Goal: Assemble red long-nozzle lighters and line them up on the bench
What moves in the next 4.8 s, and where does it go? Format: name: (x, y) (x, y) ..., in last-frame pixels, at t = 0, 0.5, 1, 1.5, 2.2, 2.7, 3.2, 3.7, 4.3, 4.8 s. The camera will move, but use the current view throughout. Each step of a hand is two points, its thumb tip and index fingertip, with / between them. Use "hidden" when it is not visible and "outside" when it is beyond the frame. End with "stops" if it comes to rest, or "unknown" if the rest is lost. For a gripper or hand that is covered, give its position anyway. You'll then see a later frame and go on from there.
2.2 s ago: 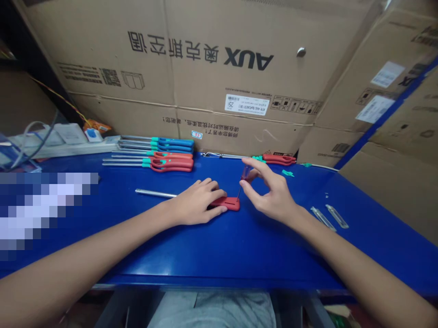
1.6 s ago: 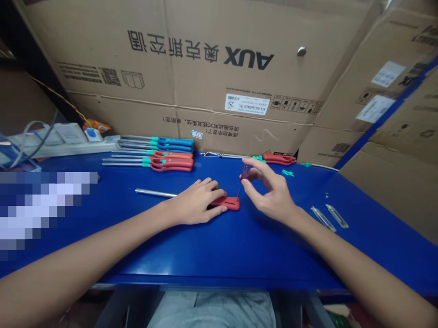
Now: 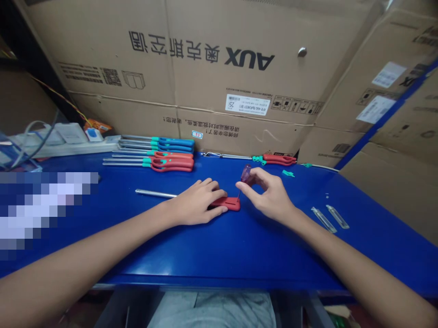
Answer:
small purple-handled screwdriver: (244, 179) (245, 179) (250, 176) (276, 167) (275, 171) (274, 170) (274, 165) (285, 175) (296, 173) (296, 172)
green plastic nozzle collar: (259, 159) (259, 159) (259, 159) (259, 159) (259, 159) (259, 159) (259, 164) (269, 169) (277, 173) (277, 173)
left hand: (226, 209)/(225, 200) (226, 209)/(225, 199) (227, 209)/(226, 200) (221, 212)/(234, 198) (213, 209)/(212, 201) (219, 212)/(213, 204) stops
right hand: (238, 184)/(243, 184) (237, 184)/(245, 186) (244, 173)/(254, 179) (273, 172)/(273, 172) (270, 171)/(270, 172) (269, 170)/(270, 172) (273, 167)/(271, 162) (282, 177)/(282, 175) (291, 176)/(296, 175) (295, 175)/(296, 174)

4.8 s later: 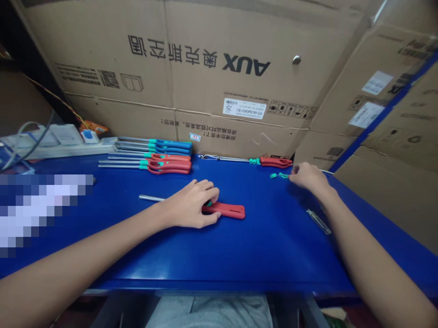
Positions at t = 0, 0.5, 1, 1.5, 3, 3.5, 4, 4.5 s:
red long-nozzle lighter: (220, 209) (220, 209) (239, 211) (249, 207) (242, 207) (250, 195) (249, 188) (249, 189)
small purple-handled screwdriver: (292, 175) (272, 175) (268, 165) (251, 176) (239, 192) (237, 189) hidden hidden
green plastic nozzle collar: (273, 176) (254, 170) (263, 159) (245, 175) (202, 176) (193, 157) (193, 161) (200, 162)
left hand: (219, 214)/(212, 207) (218, 214)/(211, 207) (223, 219)/(229, 212) (226, 207)/(220, 203) (202, 181)/(204, 177) (200, 160)/(196, 155) (202, 166)/(195, 158) (204, 164)/(202, 157)
right hand: (291, 177)/(292, 177) (271, 176)/(268, 176) (262, 163)/(269, 162) (250, 178)/(255, 178) (236, 216)/(239, 200) (241, 198)/(242, 191) (244, 189)/(240, 185) (243, 192)/(236, 186)

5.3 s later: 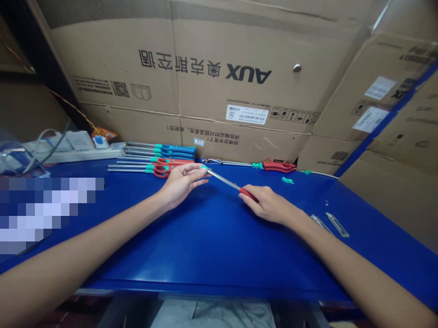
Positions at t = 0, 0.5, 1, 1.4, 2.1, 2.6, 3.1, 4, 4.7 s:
red long-nozzle lighter: (250, 195) (246, 203) (245, 204) (244, 205) (240, 211) (244, 216) (242, 217) (243, 211) (242, 217)
green plastic nozzle collar: (204, 168) (225, 190) (227, 194) (226, 194) (224, 185) (225, 190) (222, 191) (228, 186) (225, 191)
left hand: (209, 171)/(206, 168) (228, 194)/(226, 189) (231, 198)/(226, 195) (231, 200)/(226, 197) (228, 188)/(227, 183) (231, 196)/(229, 196) (232, 195)/(228, 199) (231, 190)/(231, 189) (233, 197)/(234, 195)
right hand: (241, 196)/(244, 201) (233, 202)/(236, 213) (239, 209)/(237, 205) (234, 207)/(231, 206) (229, 200)/(230, 209) (231, 203)/(233, 214) (226, 205)/(233, 215) (229, 199)/(232, 208) (227, 202)/(230, 218)

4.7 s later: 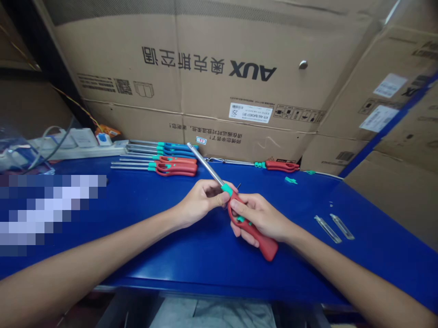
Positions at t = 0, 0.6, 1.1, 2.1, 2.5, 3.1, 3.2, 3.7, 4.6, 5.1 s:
red long-nozzle lighter: (244, 217) (246, 216) (241, 197) (244, 189) (253, 180) (266, 169) (266, 170) (239, 186) (230, 183) (229, 178)
green plastic nozzle collar: (227, 190) (230, 188) (223, 178) (226, 168) (241, 158) (262, 149) (261, 150) (226, 168) (209, 171) (206, 169)
left hand: (235, 196)/(236, 194) (235, 196)/(240, 192) (227, 181)/(228, 183) (227, 181)/(227, 180) (231, 188)/(230, 188) (231, 189)/(229, 191) (231, 190)/(229, 191) (227, 181)/(225, 178) (215, 168)/(215, 171) (215, 167)/(215, 182)
right hand: (229, 201)/(232, 217) (234, 198)/(233, 213) (237, 204)/(231, 190) (233, 198)/(236, 189) (242, 185)/(244, 174) (254, 174)/(260, 166) (255, 175)/(260, 167) (240, 195)/(236, 177) (242, 190)/(239, 182) (247, 187)/(243, 177)

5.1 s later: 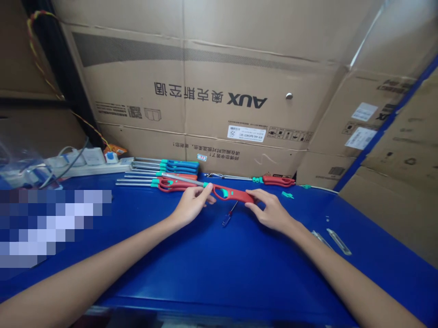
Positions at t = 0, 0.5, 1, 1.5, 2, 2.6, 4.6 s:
red long-nozzle lighter: (229, 194) (223, 202) (211, 192) (180, 176) stops
green plastic nozzle collar: (207, 186) (192, 182) (177, 178) (163, 175) hidden hidden hidden
left hand: (216, 184)/(216, 199) (224, 213)/(220, 209) (212, 199)/(204, 201) (179, 182)/(167, 188) (176, 184)/(164, 190) (175, 185)/(162, 191) (174, 186)/(166, 189)
right hand: (246, 203)/(243, 193) (242, 209)/(232, 197) (243, 203)/(236, 192) (245, 201)/(242, 203) (244, 202)/(242, 206) (244, 204)/(242, 209) (242, 205)/(240, 211)

